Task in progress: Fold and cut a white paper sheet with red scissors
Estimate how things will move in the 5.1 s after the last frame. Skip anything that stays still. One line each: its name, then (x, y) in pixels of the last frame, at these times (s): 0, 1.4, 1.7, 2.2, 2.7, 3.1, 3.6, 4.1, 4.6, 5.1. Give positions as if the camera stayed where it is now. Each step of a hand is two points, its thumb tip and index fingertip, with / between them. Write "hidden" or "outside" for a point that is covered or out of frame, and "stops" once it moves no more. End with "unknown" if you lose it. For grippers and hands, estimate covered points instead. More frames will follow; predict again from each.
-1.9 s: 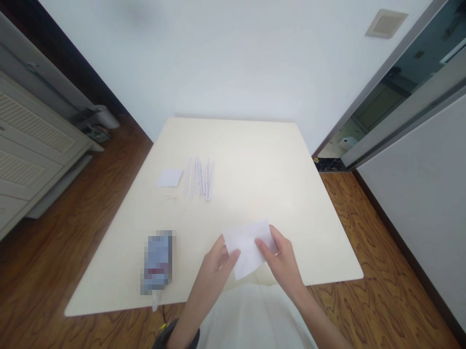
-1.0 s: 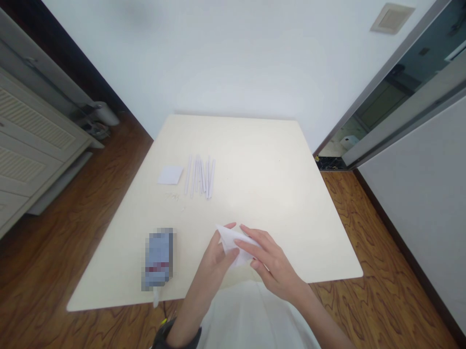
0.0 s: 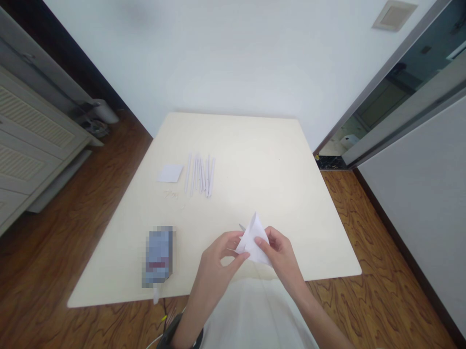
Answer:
white paper sheet: (253, 241) (262, 237) (265, 238) (267, 238) (264, 237) (262, 238) (264, 244) stops
left hand: (245, 251)/(244, 237) (249, 254)/(253, 251) (249, 252)/(254, 251) (252, 252)/(257, 254) (252, 250)/(257, 253) (253, 248)/(256, 252) (252, 251)/(255, 254) (254, 258)/(259, 255) (254, 264)/(261, 256) (253, 256)/(260, 254)
right hand: (257, 237)/(262, 246) (259, 239)/(262, 240) (262, 238)/(267, 240) (262, 241)/(266, 236) (258, 242)/(265, 233) (260, 244)/(262, 233) (261, 246)/(256, 245) (259, 251)/(254, 244) stops

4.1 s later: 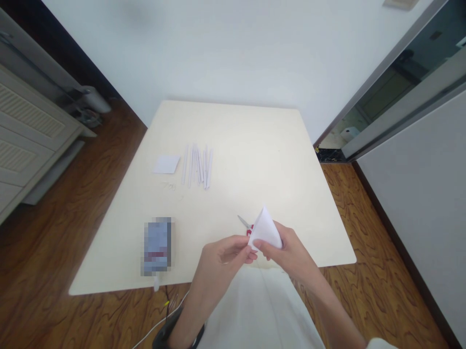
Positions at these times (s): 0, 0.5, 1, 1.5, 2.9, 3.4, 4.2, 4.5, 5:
white paper sheet: (265, 232) (264, 231) (264, 231) (259, 232) (288, 224) (288, 220) (289, 221) (303, 235) (309, 241)
left hand: (253, 247)/(257, 245) (252, 253)/(259, 246) (252, 246)/(258, 243) (247, 242)/(251, 240) (281, 229)/(276, 223) (282, 226)/(274, 219) (282, 225)/(271, 213) (293, 236)/(283, 220) (298, 244)/(297, 237)
right hand: (257, 241)/(252, 234) (257, 241)/(252, 234) (256, 242)/(251, 234) (257, 241)/(255, 239) (298, 220)/(297, 226) (301, 218)/(300, 227) (306, 223)/(298, 216) (299, 223)/(308, 228) (306, 223)/(312, 230)

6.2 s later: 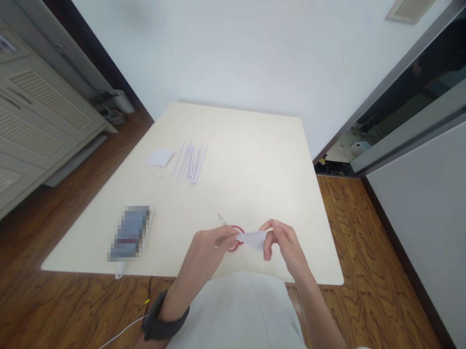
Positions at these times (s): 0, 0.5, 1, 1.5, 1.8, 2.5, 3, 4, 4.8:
white paper sheet: (253, 239) (235, 244) (230, 236) (235, 238) (241, 243) (200, 234) (238, 247) (239, 245) (174, 230)
left hand: (235, 239)/(243, 240) (229, 228)/(235, 229) (242, 246)/(239, 253) (237, 249)/(228, 268) (241, 256)/(241, 273) (220, 246)/(204, 267) (239, 258)/(237, 270) (239, 262)/(230, 280) (197, 236)/(184, 255)
right hand: (274, 218)/(261, 234) (253, 243)/(246, 252) (247, 244)/(255, 254) (255, 250)/(263, 260) (244, 262)/(247, 277) (290, 237)/(298, 262) (243, 260)/(260, 291) (244, 255)/(256, 293) (249, 238)/(256, 262)

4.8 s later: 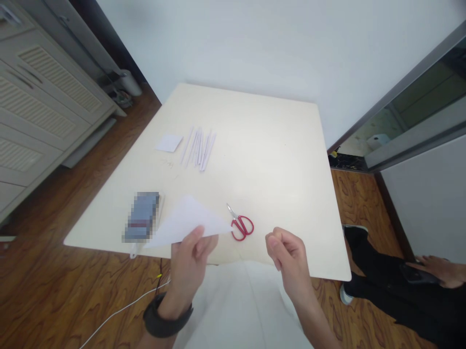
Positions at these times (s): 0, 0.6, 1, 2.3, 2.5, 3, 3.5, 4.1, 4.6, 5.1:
white paper sheet: (188, 220) (207, 233) (216, 227) (242, 204) (230, 200) (216, 198) (212, 200) (210, 203) (212, 203) (215, 203)
red-handled scissors: (237, 221) (238, 220) (266, 221) (280, 232) (289, 232) (278, 255) (270, 268) (256, 282) (256, 281) (257, 278)
left hand: (212, 227)/(198, 246) (226, 239)/(223, 257) (228, 239)/(224, 257) (253, 248)/(253, 269) (246, 242)/(248, 263) (241, 239)/(243, 260) (236, 242)/(239, 265) (237, 243)/(234, 272) (242, 243)/(238, 273) (245, 241)/(240, 272)
right hand: (265, 232)/(272, 258) (237, 221)/(239, 216) (252, 228)/(254, 228) (254, 240)/(273, 228) (261, 241)/(278, 232) (278, 270)/(269, 257) (285, 334)/(251, 259) (259, 301)/(244, 302) (255, 300)/(249, 303) (261, 297)/(245, 297)

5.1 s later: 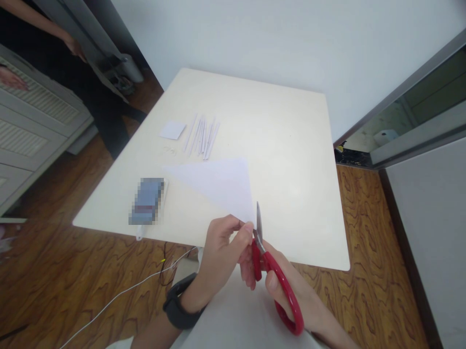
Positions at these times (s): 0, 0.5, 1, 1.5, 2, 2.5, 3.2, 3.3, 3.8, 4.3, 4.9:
white paper sheet: (221, 183) (220, 183) (222, 185) (223, 185) (224, 190) (237, 197) (236, 202) (234, 203) (212, 198) (211, 189) (218, 184)
red-handled scissors: (264, 253) (263, 252) (263, 253) (263, 250) (268, 252) (280, 266) (286, 271) (284, 271) (261, 257) (255, 244) (259, 241)
left hand: (251, 222)/(245, 250) (249, 223)/(249, 250) (250, 226)/(247, 254) (252, 225)/(247, 255) (257, 226)/(255, 256) (271, 236)/(265, 266) (272, 241)/(266, 277) (270, 242)/(263, 279) (249, 230)/(238, 272) (243, 220)/(237, 255) (248, 217)/(239, 245)
right hand: (267, 270)/(250, 272) (265, 269)/(250, 269) (262, 269)/(249, 270) (261, 260)/(247, 268) (271, 257)/(250, 270) (287, 272)/(267, 286) (289, 284)/(269, 288) (287, 286)/(265, 288) (262, 265)/(241, 281) (256, 248)/(234, 267) (258, 243)/(237, 261)

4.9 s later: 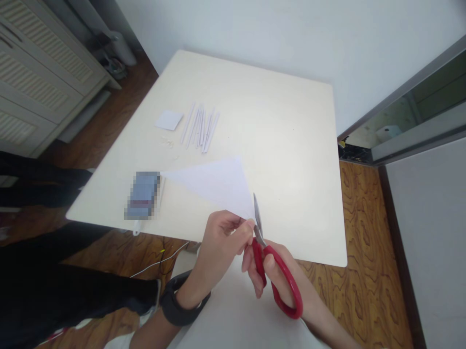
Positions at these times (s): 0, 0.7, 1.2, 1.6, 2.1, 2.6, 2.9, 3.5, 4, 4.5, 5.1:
white paper sheet: (219, 184) (233, 186) (233, 188) (231, 197) (231, 195) (229, 196) (226, 195) (221, 202) (228, 205) stops
red-handled scissors: (264, 247) (272, 244) (273, 246) (277, 253) (276, 253) (275, 252) (272, 251) (270, 258) (274, 257) (273, 256) (270, 254)
left hand: (252, 221)/(243, 251) (262, 222)/(254, 258) (259, 225)/(253, 261) (259, 225)/(254, 264) (259, 225)/(252, 266) (259, 224)/(256, 258) (256, 223)/(248, 254) (250, 223)/(244, 247) (257, 226)/(255, 258) (256, 226)/(252, 256) (254, 224)/(250, 255)
right hand: (264, 252)/(240, 268) (281, 247)/(249, 267) (277, 254)/(253, 271) (284, 259)/(256, 274) (283, 262)/(256, 278) (283, 261)/(251, 275) (279, 262)/(252, 276) (276, 271)/(256, 285) (277, 265)/(256, 279) (274, 265)/(253, 272) (267, 260)/(253, 277)

